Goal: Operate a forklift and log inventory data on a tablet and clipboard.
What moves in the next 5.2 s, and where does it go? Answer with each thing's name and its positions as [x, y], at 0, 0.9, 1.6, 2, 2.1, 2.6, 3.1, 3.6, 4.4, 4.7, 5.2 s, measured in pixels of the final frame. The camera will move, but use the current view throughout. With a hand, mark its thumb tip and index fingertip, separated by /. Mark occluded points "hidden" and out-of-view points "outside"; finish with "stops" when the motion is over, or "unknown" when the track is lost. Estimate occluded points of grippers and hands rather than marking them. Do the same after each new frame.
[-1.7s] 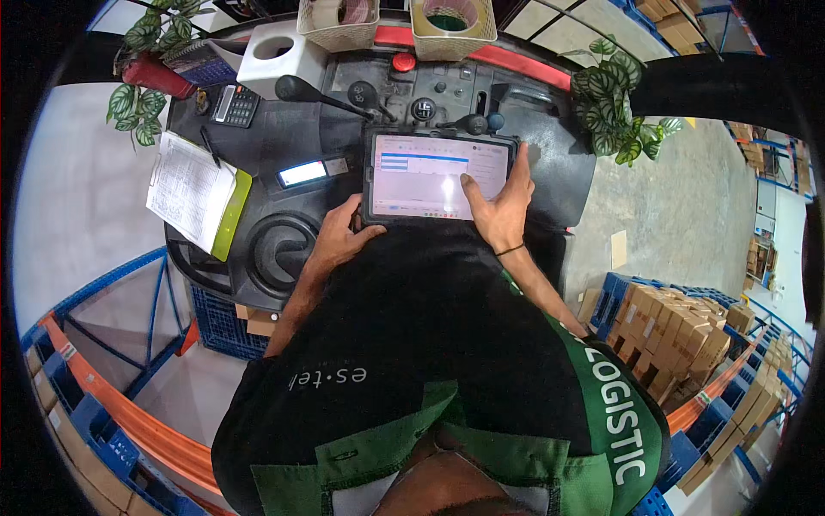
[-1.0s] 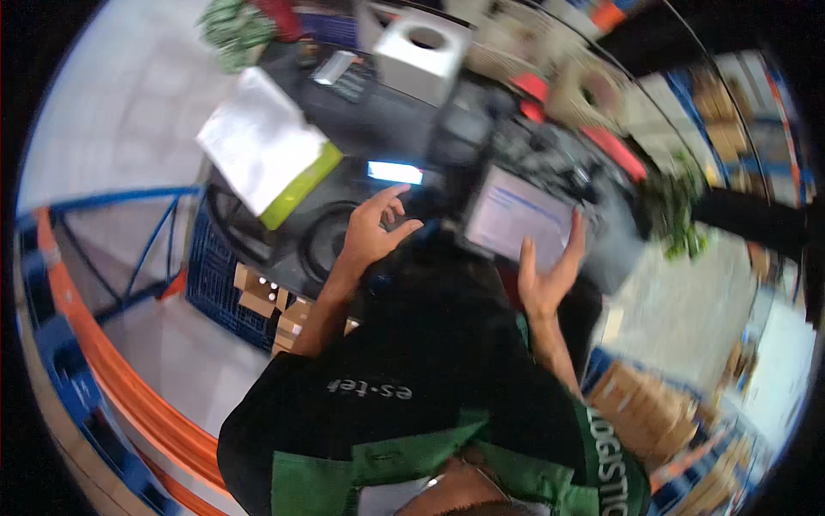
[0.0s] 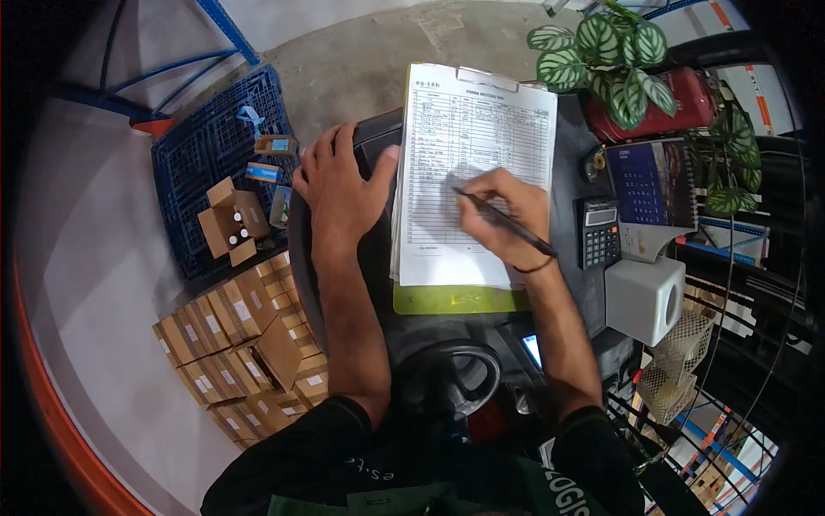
black pen: [505, 222] [466, 215] [467, 217] [467, 218] [468, 218] [474, 220] [475, 221] [495, 221] [492, 229] [496, 229] [499, 228]
left hand: [398, 163]/[349, 125] [411, 180]/[357, 125] stops
right hand: [464, 200]/[472, 188] [429, 206]/[445, 193] [430, 204]/[445, 195] [433, 205]/[447, 195] [434, 204]/[446, 195] [436, 207]/[454, 196] [437, 207]/[453, 196] [455, 206]/[467, 194] [456, 203]/[471, 198] stops

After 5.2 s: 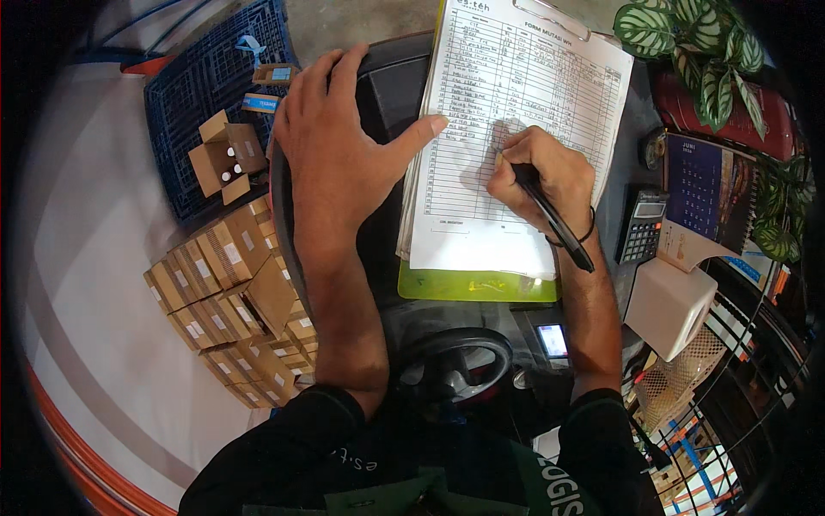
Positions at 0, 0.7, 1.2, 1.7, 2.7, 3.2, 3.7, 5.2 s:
black pen: [549, 214] [555, 219] [549, 126] [482, 25] [552, 70] [542, 472] [532, 461] [561, 213]
left hand: [432, 126]/[360, 52] [425, 129]/[355, 53] [391, 73]/[328, 33] [387, 21]/[321, 17] [422, 17]/[346, 14] [390, 0]/[318, 7] [400, 7]/[304, 6] [441, 102]/[356, 50]
right hand: [496, 164]/[514, 162] [500, 166]/[520, 164] [520, 117]/[532, 104] [460, 40]/[466, 24] [542, 80]/[548, 70] [551, 441]/[561, 439] [541, 436]/[554, 431] [516, 163]/[535, 159]

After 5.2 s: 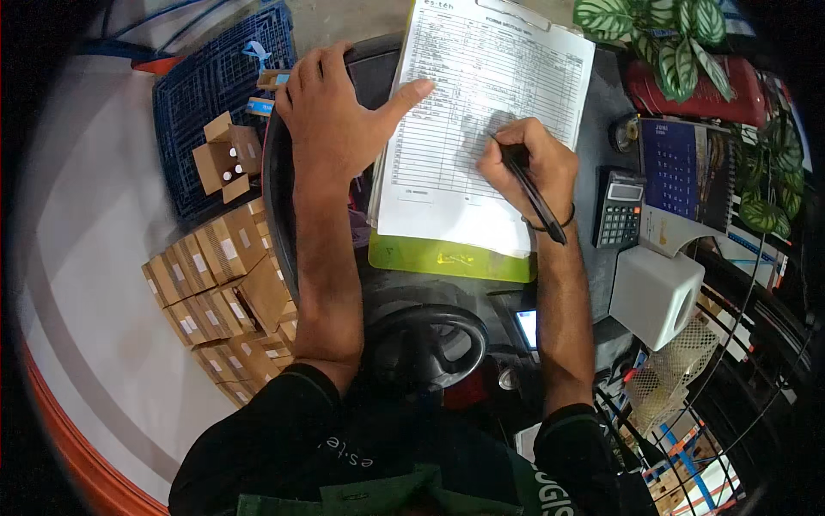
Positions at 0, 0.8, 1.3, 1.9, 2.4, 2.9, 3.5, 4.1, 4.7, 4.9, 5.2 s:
black pen: [531, 191] [535, 192] [539, 193] [546, 196] [544, 195] [545, 196] [553, 198] stops
left hand: [418, 92]/[346, 48] [416, 89]/[346, 49] [416, 93]/[347, 47] [416, 93]/[346, 47] [410, 82]/[339, 44] [410, 82]/[339, 41] [415, 84]/[338, 43] [403, 82]/[337, 47] [407, 91]/[340, 46] [416, 83]/[348, 40] [404, 89]/[340, 48]
right hand: [487, 146]/[504, 141] [485, 147]/[506, 144] [489, 146]/[508, 145] [495, 146]/[513, 146] [492, 144]/[511, 141] [493, 145]/[511, 143] [503, 144]/[519, 146] [503, 151]/[526, 148] [507, 148]/[524, 148] stops

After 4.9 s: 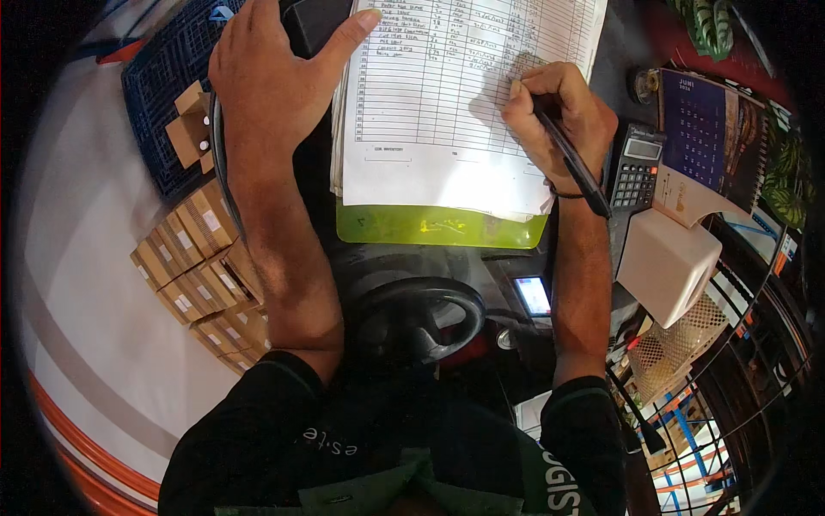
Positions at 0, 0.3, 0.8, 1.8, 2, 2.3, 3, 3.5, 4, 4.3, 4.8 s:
black pen: [569, 155] [567, 155] [580, 160] [578, 158] [580, 160] [581, 158] [587, 167] [485, 11] outside outside outside
left hand: [379, 17]/outside [364, 26]/outside [371, 25]/outside [363, 25]/outside [367, 24]/outside [365, 28]/outside [341, 20]/outside outside outside outside outside
right hand: [503, 90]/[527, 90] [505, 89]/[530, 91] [517, 94]/[540, 94] [517, 90]/[540, 92] [516, 91]/[540, 92] [516, 93]/[541, 93] [525, 89]/[545, 87] [471, 4]/outside outside outside outside

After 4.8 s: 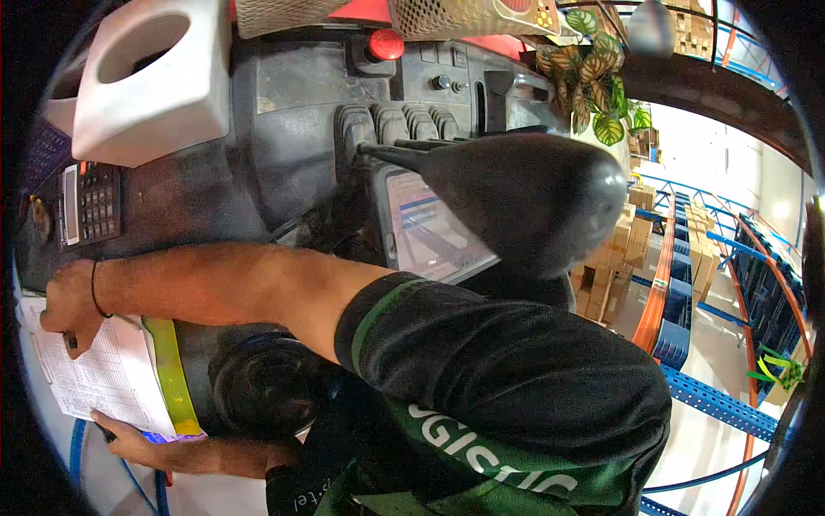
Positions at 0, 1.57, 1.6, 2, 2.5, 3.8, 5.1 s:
black pen: [71, 341] [102, 301] [103, 300] [103, 297] stops
left hand: [94, 406]/[114, 429] [109, 403]/[113, 427] stops
right hand: [77, 356]/[68, 325] [98, 329]/[89, 316] [97, 328]/[89, 314] [98, 325]/[92, 313] [96, 319]/[89, 313] stops

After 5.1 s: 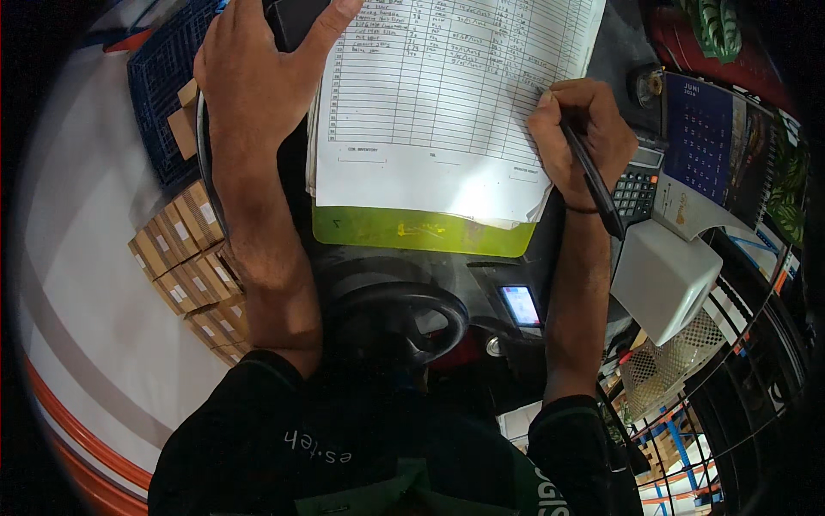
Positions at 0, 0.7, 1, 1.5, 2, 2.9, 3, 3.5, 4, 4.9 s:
black pen: [588, 170] [614, 175] [526, 87] [475, 7] outside [480, 2] [475, 2] [484, 14] [535, 77] [585, 172]
right hand: [540, 102]/[553, 98] [573, 96]/[583, 98] [496, 39]/[520, 39] [472, 1]/outside outside [472, 2]/outside [468, 5]/outside [485, 16]/[500, 6] [520, 61]/[543, 49] [542, 101]/[558, 98]

